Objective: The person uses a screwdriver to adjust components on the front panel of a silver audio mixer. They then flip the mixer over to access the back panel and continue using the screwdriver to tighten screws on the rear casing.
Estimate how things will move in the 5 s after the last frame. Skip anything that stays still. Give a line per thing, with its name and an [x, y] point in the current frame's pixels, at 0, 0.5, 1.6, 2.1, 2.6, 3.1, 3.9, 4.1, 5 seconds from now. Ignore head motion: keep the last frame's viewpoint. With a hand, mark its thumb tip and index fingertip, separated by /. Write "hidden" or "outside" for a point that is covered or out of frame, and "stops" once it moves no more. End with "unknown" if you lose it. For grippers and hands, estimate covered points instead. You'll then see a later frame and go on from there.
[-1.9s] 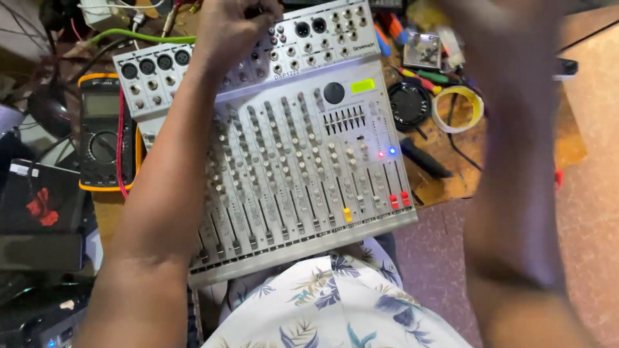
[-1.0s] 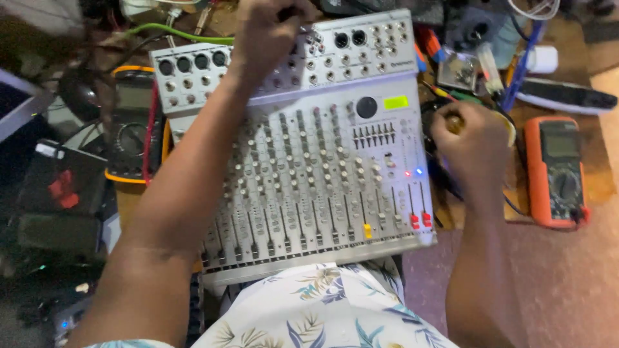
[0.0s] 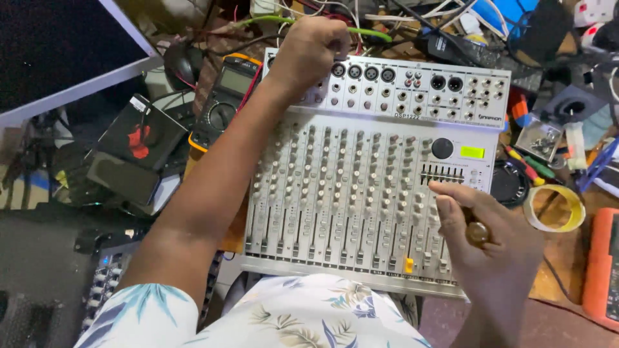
yellow-handled screwdriver: [476, 233] [488, 219] [485, 209] [477, 205] [476, 216] [480, 215] [523, 203] [528, 163] [398, 4]
left hand: [335, 48]/[348, 52] [320, 47]/[338, 48] [285, 45]/[299, 37] [302, 50]/[298, 51] [335, 48]/[345, 61] [330, 53]/[342, 61] [333, 55]/[342, 60] [329, 55]/[339, 60] [337, 54]/[348, 59]
right hand: [445, 194]/[439, 184] [456, 186]/[453, 178] [457, 180]/[453, 171] [449, 179]/[445, 169] [447, 187]/[442, 178] [453, 190]/[450, 178] [576, 174]/[525, 145] [602, 101]/[531, 112] [389, 2]/outside

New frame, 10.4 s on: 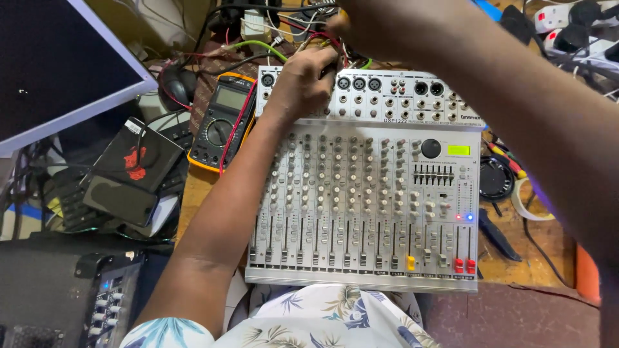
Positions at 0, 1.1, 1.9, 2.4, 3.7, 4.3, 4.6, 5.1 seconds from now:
yellow-handled screwdriver: [340, 29] hidden [522, 193] hidden hidden [460, 178] [406, 187] [444, 196]
left hand: [331, 72]/[336, 75] [336, 74]/[340, 75] [333, 75]/[346, 70] [335, 74]/[346, 70] [335, 74]/[345, 70] [394, 141]/[404, 139] [368, 162]/[376, 173] [260, 68]/[270, 74]

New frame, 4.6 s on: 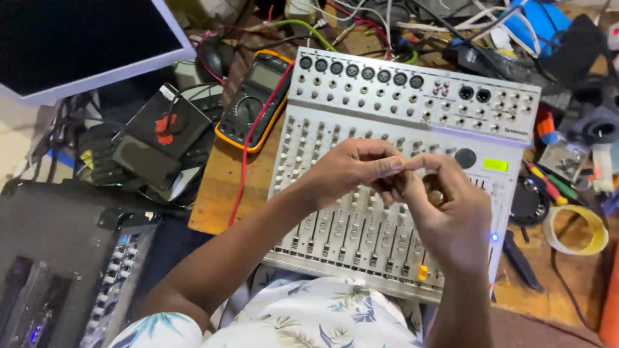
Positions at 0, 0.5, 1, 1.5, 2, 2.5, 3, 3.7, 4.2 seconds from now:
yellow-handled screwdriver: [436, 197] [476, 213] [501, 224] [512, 224] [519, 215] [521, 145] [346, 7] [352, 11] [356, 5]
left hand: [401, 165]/[406, 177] [301, 52]/[310, 60] [296, 50]/[308, 65] [308, 49]/[312, 59] [312, 54]/[317, 54] [312, 52]/[316, 53] [310, 49]/[316, 49] stops
right hand: [406, 176]/[407, 170] [451, 199]/[449, 181] [480, 203]/[480, 193] [496, 204]/[493, 192] [505, 187]/[497, 183] [520, 138]/[504, 116] outside outside outside

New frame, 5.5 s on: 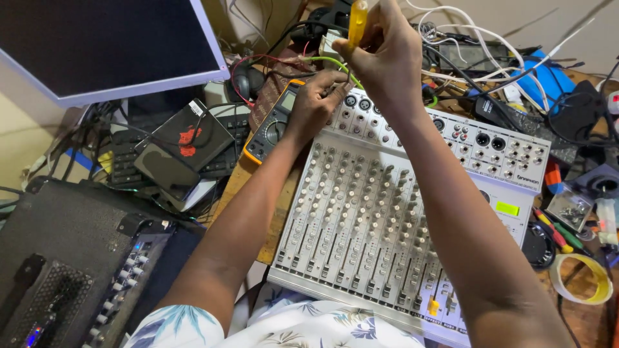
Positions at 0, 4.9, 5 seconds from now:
yellow-handled screwdriver: [355, 34] hidden [349, 73]

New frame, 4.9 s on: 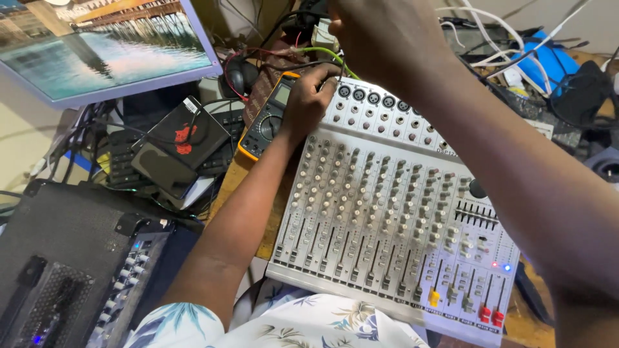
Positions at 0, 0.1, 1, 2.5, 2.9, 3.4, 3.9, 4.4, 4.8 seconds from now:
silver audio mixer: [406, 205] [406, 205] [410, 199] [409, 198] [408, 197] [391, 192] [398, 194] [409, 198] [405, 205]
yellow-handled screwdriver: hidden [341, 58] hidden [532, 301] [543, 312] outside outside outside outside
left hand: [334, 79]/[344, 75] [333, 79]/[342, 74] [338, 78]/[348, 75] [337, 77]/[345, 76] [336, 80]/[345, 77] [301, 141]/[315, 140] [286, 251]/[277, 249] [275, 252]/[272, 243] [274, 256]/[278, 246]

